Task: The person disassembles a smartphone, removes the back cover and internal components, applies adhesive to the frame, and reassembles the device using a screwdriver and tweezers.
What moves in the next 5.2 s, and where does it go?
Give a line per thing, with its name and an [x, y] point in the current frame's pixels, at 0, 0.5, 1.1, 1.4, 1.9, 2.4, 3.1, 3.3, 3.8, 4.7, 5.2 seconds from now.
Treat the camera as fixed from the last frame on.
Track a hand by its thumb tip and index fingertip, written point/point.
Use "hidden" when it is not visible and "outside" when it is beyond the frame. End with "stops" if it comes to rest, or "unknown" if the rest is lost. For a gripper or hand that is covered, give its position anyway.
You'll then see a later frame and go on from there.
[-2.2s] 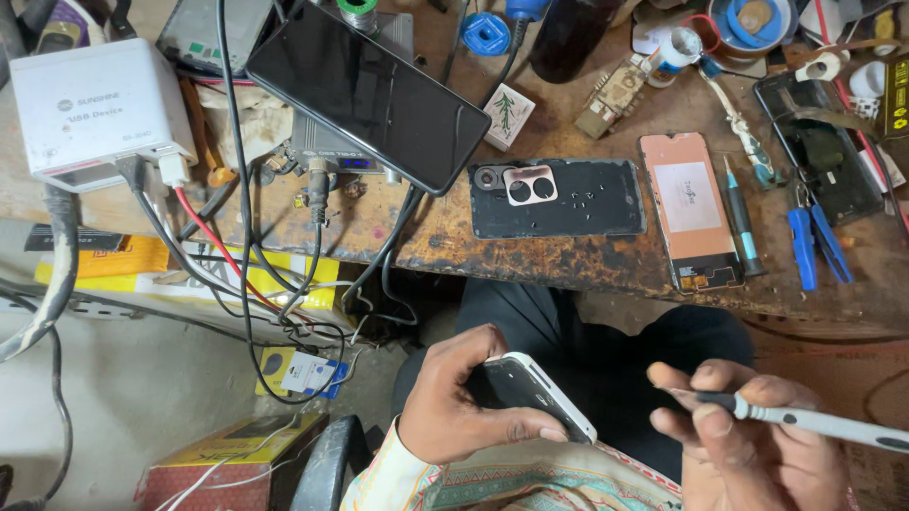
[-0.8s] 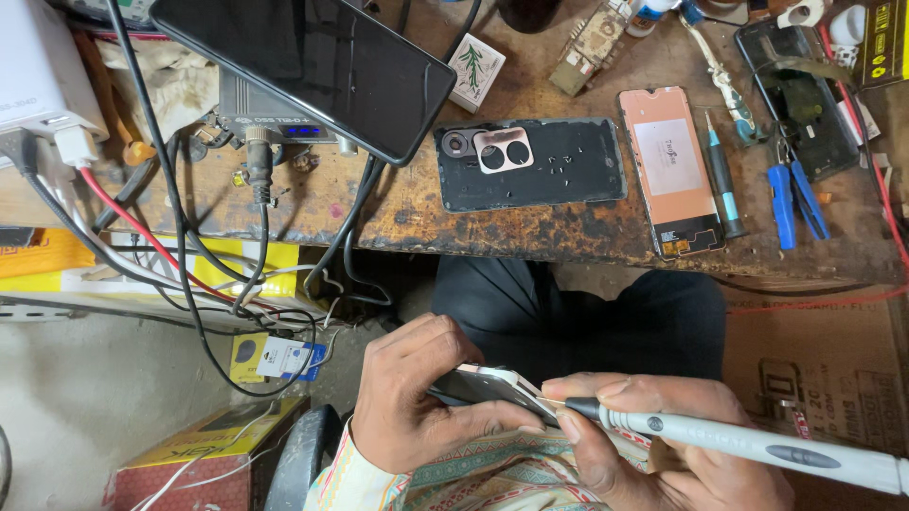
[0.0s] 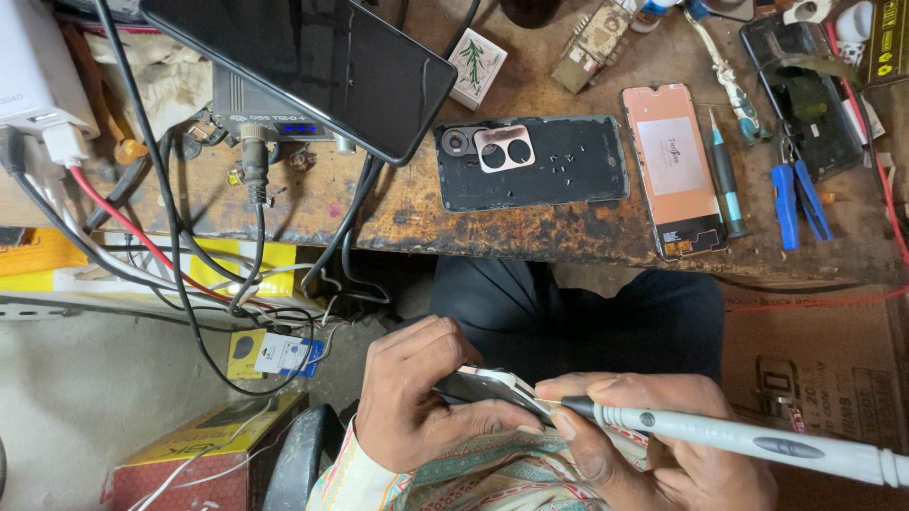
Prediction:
black phone body with silver frame: [487, 396] [487, 398] [479, 389] [480, 385] [483, 375] [468, 359] [458, 359] [456, 367] [461, 363] stops
white pen-shaped needle probe: [727, 436] [801, 378] [808, 347] [864, 395] hidden hidden hidden hidden hidden hidden hidden
left hand: [527, 434]/[460, 383] [524, 442]/[461, 378] [516, 431]/[457, 373] [517, 419]/[468, 370] [521, 410]/[471, 366] [504, 393]/[454, 350] [499, 393]/[444, 351] [494, 395]/[438, 357] [499, 392]/[450, 354] [505, 392]/[450, 353] [502, 387]/[456, 349]
right hand: [585, 427]/[615, 379] [674, 411]/[706, 359] [693, 391]/[713, 347] [788, 390]/[796, 371] [714, 395]/[720, 350] [727, 340]/[728, 332] [709, 327]/[711, 319] [807, 377]/[817, 367] outside outside outside

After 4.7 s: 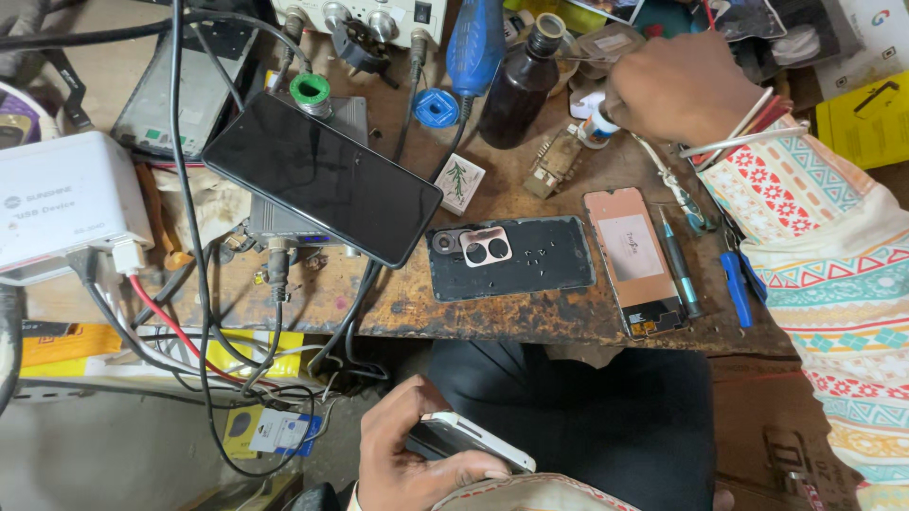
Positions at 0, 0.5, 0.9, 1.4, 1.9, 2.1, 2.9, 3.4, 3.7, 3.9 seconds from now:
black phone body with silver frame: [464, 444] [464, 441] [463, 445] [474, 448] outside outside outside outside outside outside
small white jar with orange and blue label: [599, 126] [599, 126] [599, 126] [605, 125] [494, 427] [471, 424] [430, 473] [440, 440] [418, 446] [421, 436]
thin metal pin tool: hidden [633, 103] [630, 94] [588, 213] [518, 409] [538, 415] [529, 409] [477, 447] [479, 432] [503, 433]
left hand: [503, 475]/[452, 435] [500, 470]/[458, 431] [499, 470]/[457, 432] [503, 490]/[464, 435] [460, 448]/[480, 360] [432, 434]/[461, 388] [386, 477]/[424, 424] [401, 442]/[427, 405] [375, 449]/[407, 404] [382, 438]/[411, 395]
right hand: [623, 115]/[643, 104] [660, 105]/[660, 98] [652, 98]/[641, 88] [599, 120]/[627, 64] [496, 480]/[516, 413] [553, 454]/[558, 424] [551, 429]/[545, 402] [482, 486]/[483, 463] [501, 452]/[499, 431] [525, 443]/[525, 426]

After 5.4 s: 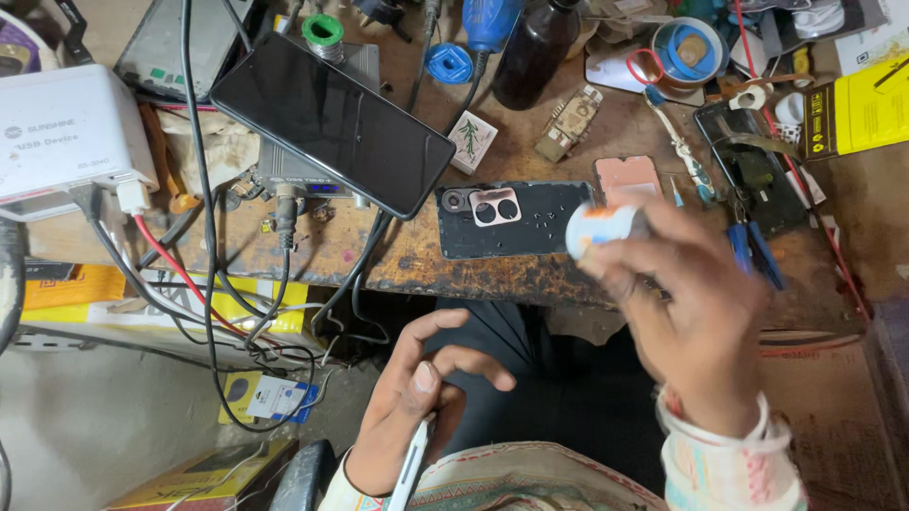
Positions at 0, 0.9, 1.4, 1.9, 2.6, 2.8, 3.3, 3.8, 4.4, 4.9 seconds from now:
black phone body with silver frame: [413, 461] [399, 453] [403, 470] [425, 433] [471, 430] [469, 441] [469, 440] [477, 457] [473, 466] [474, 445]
small white jar with orange and blue label: [604, 231] [636, 103] stops
thin metal pin tool: hidden hidden hidden hidden hidden [521, 449] [505, 450] [517, 465] [512, 485] [511, 462]
left hand: [426, 360]/[463, 323] [413, 357]/[440, 346] [418, 362]/[439, 370] [399, 370]/[460, 363] [494, 456]/[461, 387] [492, 473]/[460, 398] [486, 474]/[451, 401] [478, 495]/[448, 418] outside/[465, 422] [485, 487]/[456, 410]
right hand: [602, 273]/[609, 254] [503, 297]/[505, 295] [504, 247]/[511, 237] [509, 271]/[513, 249] [538, 405]/[530, 383] [536, 461]/[535, 435] [515, 463]/[518, 441] [541, 468]/[525, 453] [548, 476]/[527, 476] [535, 480]/[527, 456]

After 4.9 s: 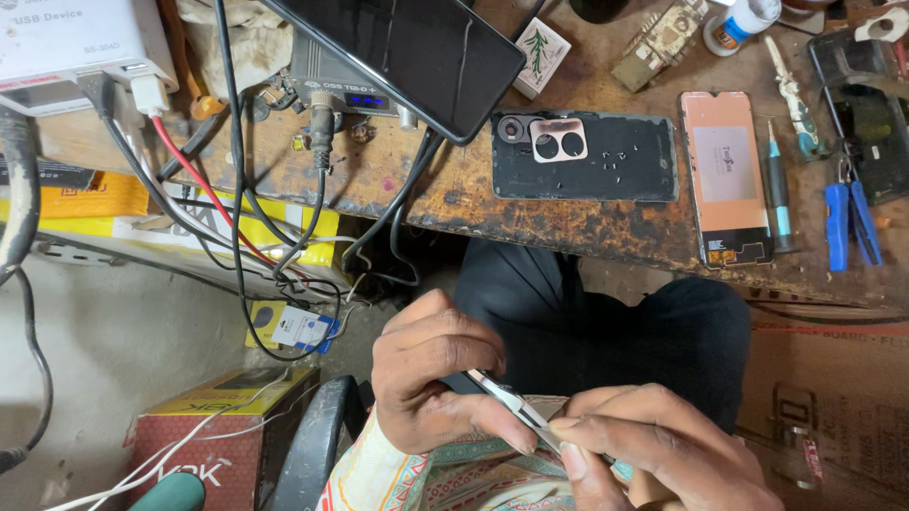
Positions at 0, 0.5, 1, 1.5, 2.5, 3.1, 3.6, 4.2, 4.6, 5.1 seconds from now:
black phone body with silver frame: [511, 409] [512, 407] [504, 379] [514, 347] [548, 329] [556, 334] [538, 327] [530, 330] [499, 336] [514, 352]
left hand: [523, 454]/[493, 369] [522, 443]/[492, 368] [550, 411]/[495, 353] [545, 346]/[504, 326] [540, 341]/[532, 314] [543, 350]/[538, 319] [541, 334]/[524, 308] [523, 321]/[510, 294] [490, 311]/[495, 288] [517, 345]/[511, 319]
right hand: [570, 448]/[566, 423] [564, 436]/[567, 416] [557, 416]/[574, 385] [566, 345]/[582, 338] [622, 329]/[640, 304] [612, 342]/[638, 318] [584, 300]/[606, 291] [639, 285]/[663, 262] [809, 176]/[819, 169] [592, 323]/[586, 288]

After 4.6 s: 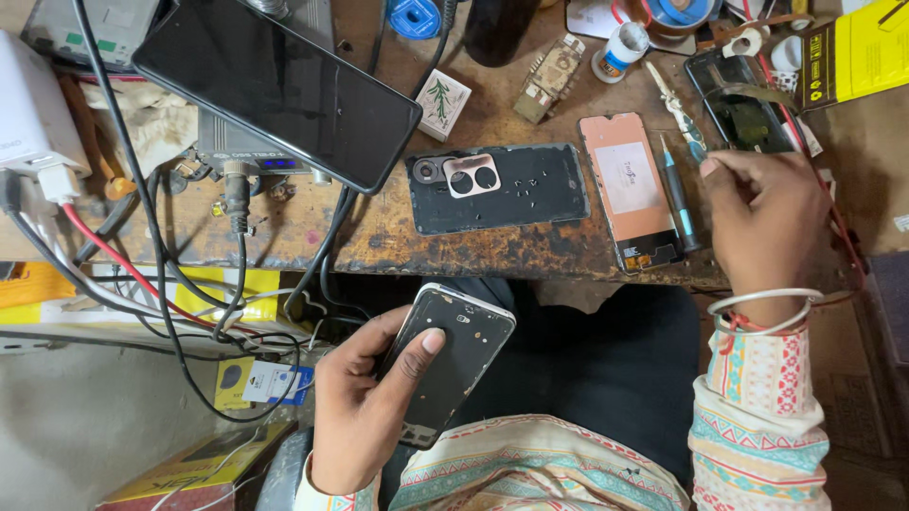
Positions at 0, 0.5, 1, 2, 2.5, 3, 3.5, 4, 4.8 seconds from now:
black phone body with silver frame: [447, 362] [464, 376] [460, 377] [468, 387] [471, 389] [470, 389] [467, 388] [461, 385] [460, 382]
SIM tray with red and white card: hidden hidden hidden [518, 339] [528, 340] [533, 337] [536, 300] [557, 167] [523, 159]
left hand: [434, 340]/[440, 316] [465, 369]/[459, 343] [472, 375]/[461, 345] [473, 377]/[468, 347] [472, 382]/[472, 351] [473, 382]/[470, 349] [466, 378]/[464, 348] [460, 377]/[460, 343] [457, 372]/[457, 342]
right hand: [714, 168]/[722, 161] [530, 336]/[519, 304] [511, 351]/[499, 323] [539, 336]/[522, 321] [534, 348]/[518, 334] [532, 350]/[517, 329] [545, 305]/[541, 290] [565, 176]/[572, 156] [521, 162]/[528, 141]

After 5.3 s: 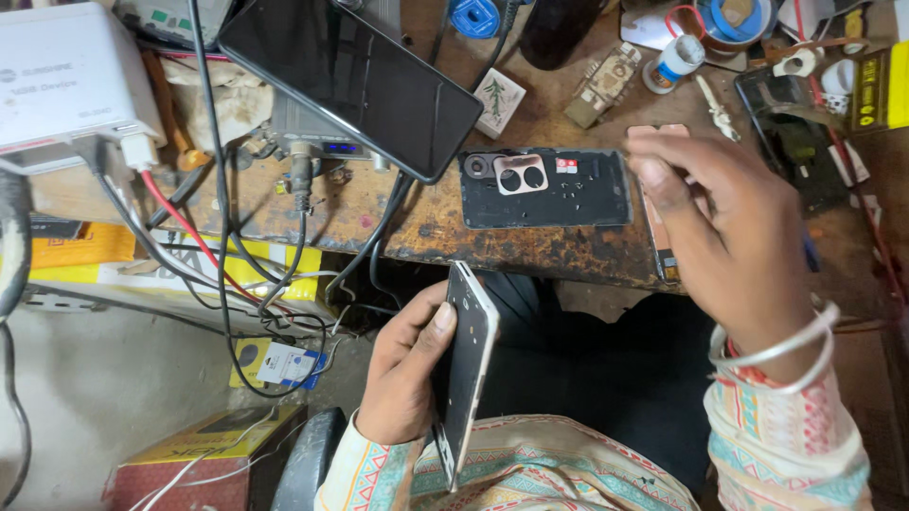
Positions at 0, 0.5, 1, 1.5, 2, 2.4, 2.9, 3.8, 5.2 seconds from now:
black phone body with silver frame: [463, 372] [448, 385] [437, 357] [533, 420] [549, 435] [545, 434] [546, 449] [450, 372] [453, 356]
left hand: [448, 315]/[474, 286] [432, 334]/[511, 295] [396, 298]/[422, 274] [530, 427]/[535, 356] [556, 446]/[564, 370] [559, 439]/[564, 370] [564, 462]/[568, 391] [484, 364]/[394, 295] [510, 366]/[396, 260]
right hand: [650, 176]/[645, 149] [553, 414]/[547, 390] [542, 451]/[528, 427] [645, 435]/[624, 393] [615, 444]/[597, 388] [614, 440]/[588, 388] [622, 452]/[589, 396] [556, 467]/[569, 456] [549, 469]/[534, 419]

